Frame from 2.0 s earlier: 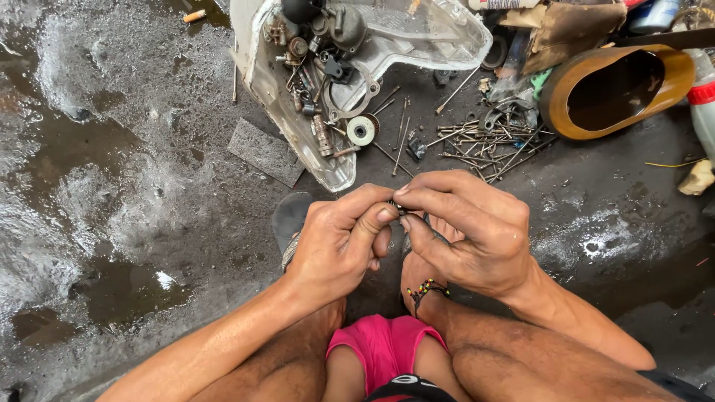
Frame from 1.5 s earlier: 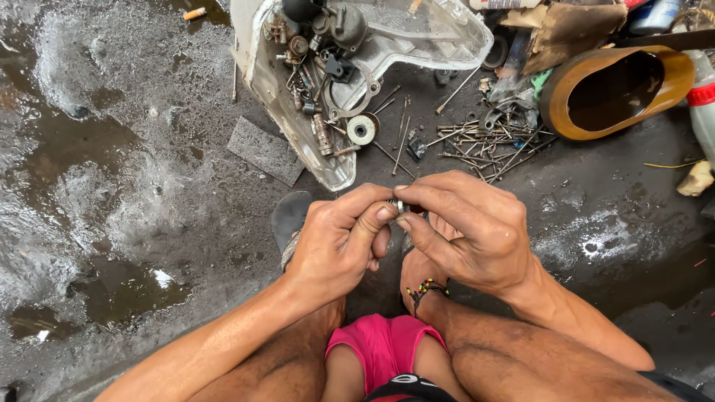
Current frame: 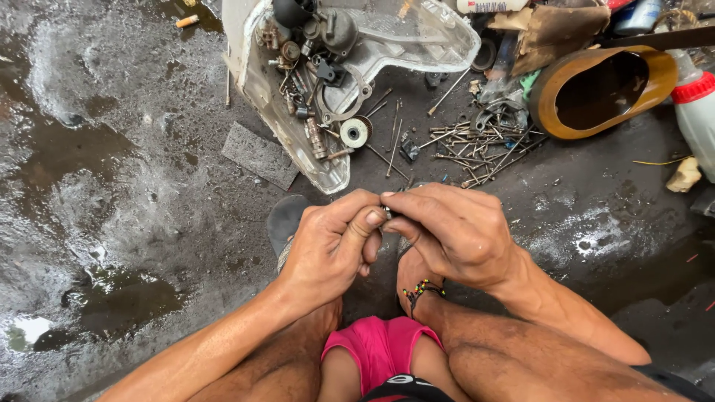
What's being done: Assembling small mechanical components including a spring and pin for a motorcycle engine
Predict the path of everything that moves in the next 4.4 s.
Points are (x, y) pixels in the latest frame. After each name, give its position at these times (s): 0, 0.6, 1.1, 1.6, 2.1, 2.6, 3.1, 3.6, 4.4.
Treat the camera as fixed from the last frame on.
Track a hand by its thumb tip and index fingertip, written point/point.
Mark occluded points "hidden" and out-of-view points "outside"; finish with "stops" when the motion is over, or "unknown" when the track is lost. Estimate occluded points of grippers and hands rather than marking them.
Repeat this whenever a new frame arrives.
small metal pin with coil spring: (388, 212) (394, 220) (394, 221) (388, 218) (388, 219) (395, 217) (393, 224) (383, 213) (395, 232)
left hand: (378, 209)/(382, 234) (380, 206)/(383, 246) (387, 218)/(391, 231) (382, 224)/(378, 228) (384, 223)/(378, 227) (387, 220)/(401, 215) (385, 226)/(399, 228) (388, 222)/(391, 199) (400, 239)/(396, 219)
right hand: (392, 224)/(388, 199) (392, 234)/(386, 200) (404, 228)/(391, 207) (406, 196)/(409, 235) (409, 195)/(408, 228) (390, 239)/(405, 230) (399, 230)/(389, 201) (401, 219)/(398, 198) (406, 238)/(412, 220)

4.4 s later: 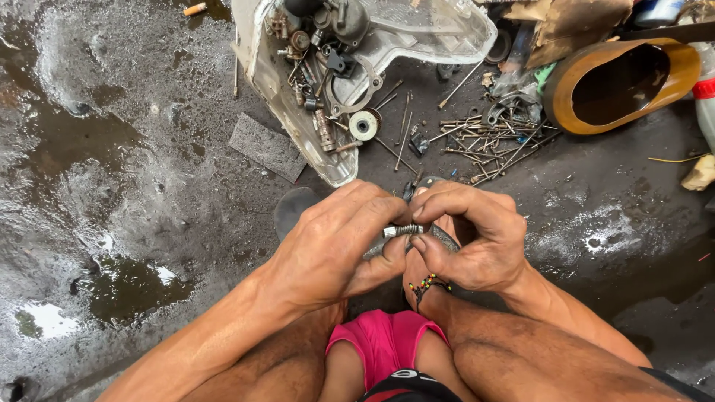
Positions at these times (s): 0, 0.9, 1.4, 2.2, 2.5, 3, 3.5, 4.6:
small metal pin with coil spring: (403, 230) (396, 213) (393, 234) (383, 218) (382, 226) (370, 223) (369, 257) (296, 250)
grey carburetor with black intake: (337, 20) (337, 20) (337, 20) (337, 20) (337, 20) (337, 20) (337, 20) (366, 12)
left hand: (409, 237)/(405, 217) (387, 208)/(386, 232) (395, 241)/(387, 240) (375, 225)/(365, 234) (378, 238)/(375, 229) (377, 232)/(364, 230) (374, 268)/(355, 260) (301, 251)/(298, 281)
right hand: (415, 236)/(421, 218) (398, 230)/(400, 206) (396, 241)/(382, 225) (396, 224)/(391, 205) (395, 216)/(395, 233) (388, 202)/(396, 229) (329, 50)/(329, 2) (323, 51)/(317, 11)

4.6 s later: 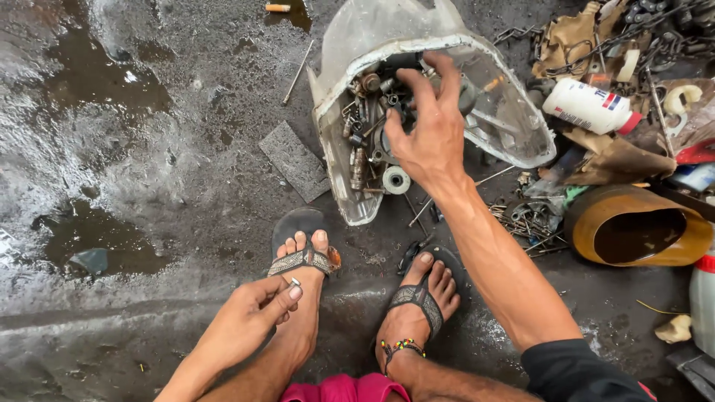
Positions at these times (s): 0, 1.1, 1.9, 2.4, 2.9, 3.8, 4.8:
small cylindrical oil filter: (395, 180) (395, 180) (395, 180) (395, 180) (395, 180) (395, 180) (388, 192)
left hand: (299, 289)/(285, 318) (299, 290)/(289, 317) (304, 289)/(290, 318) (304, 289)/(291, 317) (306, 289)/(292, 316) (307, 290)/(292, 318) (301, 288)/(301, 310)
right hand: (392, 111)/(402, 75) (396, 129)/(412, 111) (413, 135)/(414, 128) (374, 143)/(377, 109) (379, 144)/(394, 106) (381, 134)/(392, 103) (368, 143)/(368, 135)

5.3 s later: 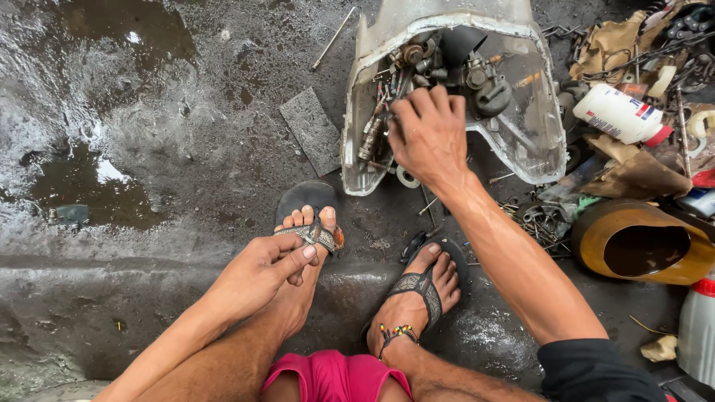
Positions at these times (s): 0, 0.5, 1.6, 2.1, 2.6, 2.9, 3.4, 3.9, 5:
small metal pin with coil spring: (307, 246) (313, 251) (386, 259) (411, 286) (453, 331) (481, 331) (608, 385) (586, 367) (567, 375)
left hand: (312, 247)/(307, 273) (316, 261)/(318, 261) (374, 266)/(366, 269) (464, 306)/(435, 312) (428, 321)/(389, 345) (455, 328)/(417, 322) (589, 384)/(604, 357) (580, 389)/(596, 355) (548, 391)/(581, 360)
right hand: (395, 122)/(399, 116) (372, 194)/(381, 196) (397, 278)/(399, 248) (543, 354)/(520, 304) (500, 378)/(473, 334) (541, 366)/(496, 342) outside/(611, 379) (601, 396)/(626, 375) (581, 396)/(605, 391)

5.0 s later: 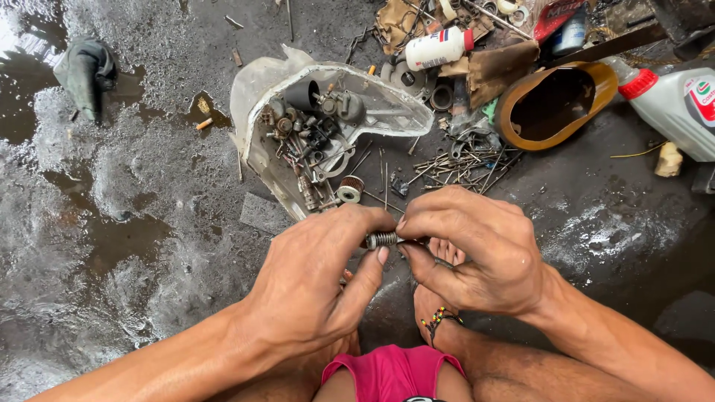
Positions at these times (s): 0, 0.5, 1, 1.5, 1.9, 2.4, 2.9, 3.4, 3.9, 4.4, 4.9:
small metal pin with coil spring: (383, 239) (372, 246) (381, 236) (389, 239) (395, 242) (403, 246) (402, 264) (407, 243) (385, 254) (364, 264) (414, 221)
left hand: (381, 257)/(392, 224) (377, 254)/(367, 254) (374, 257)/(377, 229) (400, 244)/(393, 229) (409, 256)/(398, 256) (415, 260)/(389, 252) (418, 275)/(376, 279) (413, 244)/(400, 222) (389, 232)/(377, 281) (389, 248)/(369, 245) (402, 224)/(414, 199)
right hand: (401, 245)/(405, 231) (390, 249)/(389, 237) (401, 240)/(416, 241) (424, 198)/(422, 219) (409, 192)/(409, 214) (418, 235)/(434, 253) (445, 251)/(444, 266) (421, 209)/(429, 244) (439, 226)/(450, 246) (418, 206)/(442, 230) (673, 347)/(637, 289)

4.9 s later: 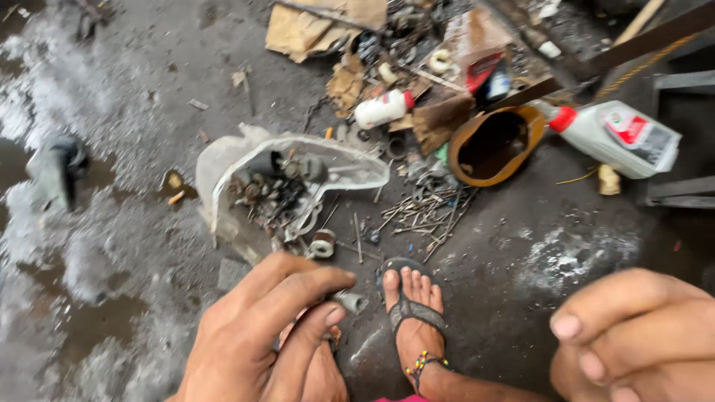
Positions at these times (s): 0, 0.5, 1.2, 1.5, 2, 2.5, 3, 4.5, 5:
small metal pin with coil spring: (349, 300) (355, 320) hidden hidden hidden (290, 363) (334, 317) (355, 319) (349, 324)
left hand: (336, 307)/(348, 279) (342, 335)/(339, 300) (336, 388)/(322, 389) (336, 386)/(344, 387) (310, 383)/(308, 355) (257, 371)/(275, 363) (322, 338)/(314, 320) (343, 336)/(332, 302) (335, 328)/(327, 321)
right hand: (597, 390)/(564, 334) (362, 331)/(366, 290) (304, 317)/(389, 268) (332, 364)/(346, 370) (361, 337)/(357, 322) (313, 356)/(302, 343) (361, 317)/(350, 303) (360, 337)/(353, 307) (355, 342)/(345, 320)

